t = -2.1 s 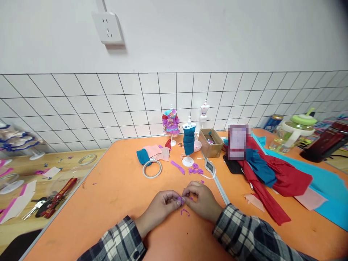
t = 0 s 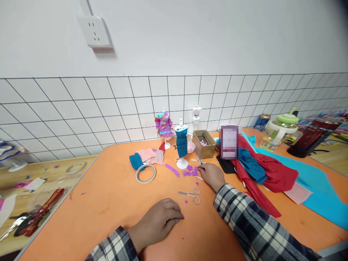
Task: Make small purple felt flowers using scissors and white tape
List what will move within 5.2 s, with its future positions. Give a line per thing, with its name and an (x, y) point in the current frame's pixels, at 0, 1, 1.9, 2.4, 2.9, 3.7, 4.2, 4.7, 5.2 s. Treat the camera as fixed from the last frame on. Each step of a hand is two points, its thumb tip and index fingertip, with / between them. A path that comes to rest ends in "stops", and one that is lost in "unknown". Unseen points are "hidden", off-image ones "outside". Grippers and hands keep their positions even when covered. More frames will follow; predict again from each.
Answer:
white tape strip with a purple tip: (202, 179) (202, 179) (202, 179) (202, 179) (202, 179) (202, 179) (202, 179) (203, 179) (191, 205)
left hand: (177, 219)/(186, 221) (171, 198)/(171, 191) (170, 203)/(173, 187) (178, 211)/(181, 203) (161, 191)/(165, 188) (147, 185)/(149, 184) (150, 185)/(153, 181) (155, 187)/(159, 184) (197, 217)/(188, 194)
right hand: (200, 168)/(199, 170) (187, 200)/(186, 203) (190, 187)/(181, 188) (205, 141)/(201, 135) (177, 188)/(175, 179) (215, 171)/(210, 170) (212, 173)/(211, 174) (210, 173)/(209, 174) (189, 193)/(190, 194)

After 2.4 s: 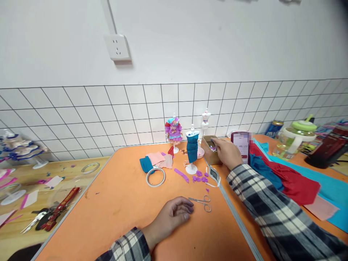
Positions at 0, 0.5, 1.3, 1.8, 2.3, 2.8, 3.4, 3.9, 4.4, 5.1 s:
white tape strip with a purple tip: (211, 186) (211, 186) (211, 186) (211, 186) (214, 185) (204, 211) (197, 204) (197, 205) (195, 214) (203, 204)
left hand: (190, 217)/(192, 208) (172, 195)/(176, 192) (158, 188)/(159, 187) (160, 188)/(164, 184) (166, 190)/(170, 187) (211, 224)/(201, 199) (197, 209)/(200, 212) (195, 211)/(195, 219) (191, 218)/(195, 222) (196, 210)/(199, 196)
right hand: (217, 147)/(211, 140) (188, 193)/(185, 183) (227, 178)/(221, 176) (224, 179)/(222, 181) (221, 179)/(220, 180) (201, 198)/(202, 199) (200, 203)/(200, 205) (208, 195)/(203, 182) (200, 214)/(196, 214) (205, 193)/(207, 173)

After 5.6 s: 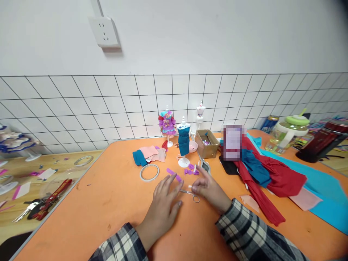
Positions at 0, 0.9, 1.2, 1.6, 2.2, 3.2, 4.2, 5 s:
white tape strip with a purple tip: (190, 186) (210, 177) (214, 180) stops
short piece of white tape: (196, 168) hidden hidden (233, 152) (239, 154) (240, 153) (235, 154) (242, 136)
left hand: (177, 199)/(183, 182) (176, 201)/(183, 185) (176, 202)/(183, 186) (177, 203)/(184, 186) (177, 203)/(183, 185) (179, 206)/(186, 189) stops
right hand: (194, 184)/(198, 165) (211, 177)/(210, 158) (219, 169)/(228, 151) (225, 162)/(239, 148) (233, 172)/(246, 152) (236, 169)/(249, 150) (234, 168)/(241, 151) (234, 147)/(250, 132)

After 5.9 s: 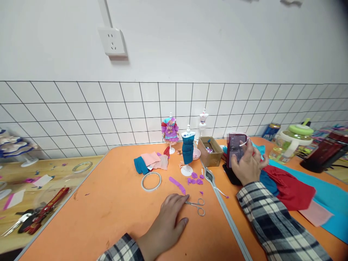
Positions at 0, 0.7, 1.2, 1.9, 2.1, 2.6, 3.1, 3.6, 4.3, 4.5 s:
short piece of white tape: (244, 143) (253, 153) (247, 166) (243, 167) (242, 167) (246, 168) (246, 166) (244, 163) (182, 192) hidden
left hand: (184, 220)/(189, 197) (184, 220)/(189, 197) (183, 220)/(188, 197) (183, 221)/(188, 197) (183, 220)/(188, 197) (183, 221)/(188, 197) (182, 220)/(187, 197) (182, 220)/(187, 197) (174, 200)/(180, 207) (174, 200)/(182, 209)
right hand: (236, 155)/(249, 140) (243, 163)/(259, 149) (243, 175)/(250, 162) (240, 175)/(246, 162) (239, 175)/(244, 162) (241, 174)/(248, 162) (241, 172)/(249, 160) (239, 169)/(247, 158) (189, 199)/(181, 184) (190, 208)/(179, 197)

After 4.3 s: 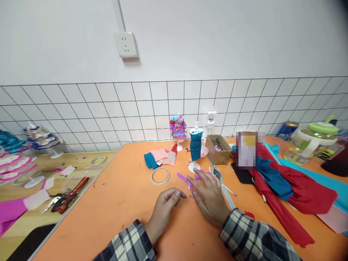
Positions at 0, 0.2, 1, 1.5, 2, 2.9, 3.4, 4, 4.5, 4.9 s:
short piece of white tape: (190, 186) hidden hidden hidden hidden (188, 193) (194, 193) (195, 197) (197, 199) (193, 199)
left hand: (182, 192)/(187, 199) (182, 192)/(189, 201) (183, 196)/(188, 205) (182, 193)/(188, 197) (184, 195)/(189, 199) (187, 196)/(192, 201) (192, 199)/(197, 201) (198, 206)/(205, 208) (197, 206)/(203, 204) (193, 203)/(199, 201)
right hand: (196, 192)/(188, 178) (197, 201)/(186, 190) (192, 209)/(183, 194) (193, 209)/(185, 189) (193, 209)/(184, 194) (196, 199)/(191, 189) (198, 197)/(195, 197) (199, 202)/(196, 202) (200, 200)/(195, 201) (196, 200)/(192, 199)

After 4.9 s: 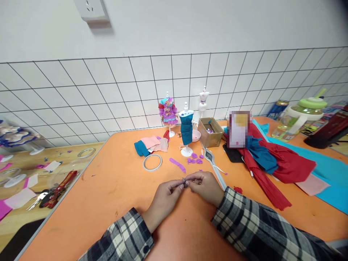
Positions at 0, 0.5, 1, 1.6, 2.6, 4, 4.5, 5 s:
short piece of white tape: (184, 182) (188, 185) (186, 184) (185, 182) (184, 186) (178, 185) (187, 179) (182, 186)
left hand: (184, 186)/(190, 183) (185, 190)/(191, 187) (186, 187)/(189, 192) (185, 185)/(189, 190) (184, 190)/(186, 196) (179, 190)/(178, 190) (177, 180)/(178, 183) (182, 182)/(177, 189)

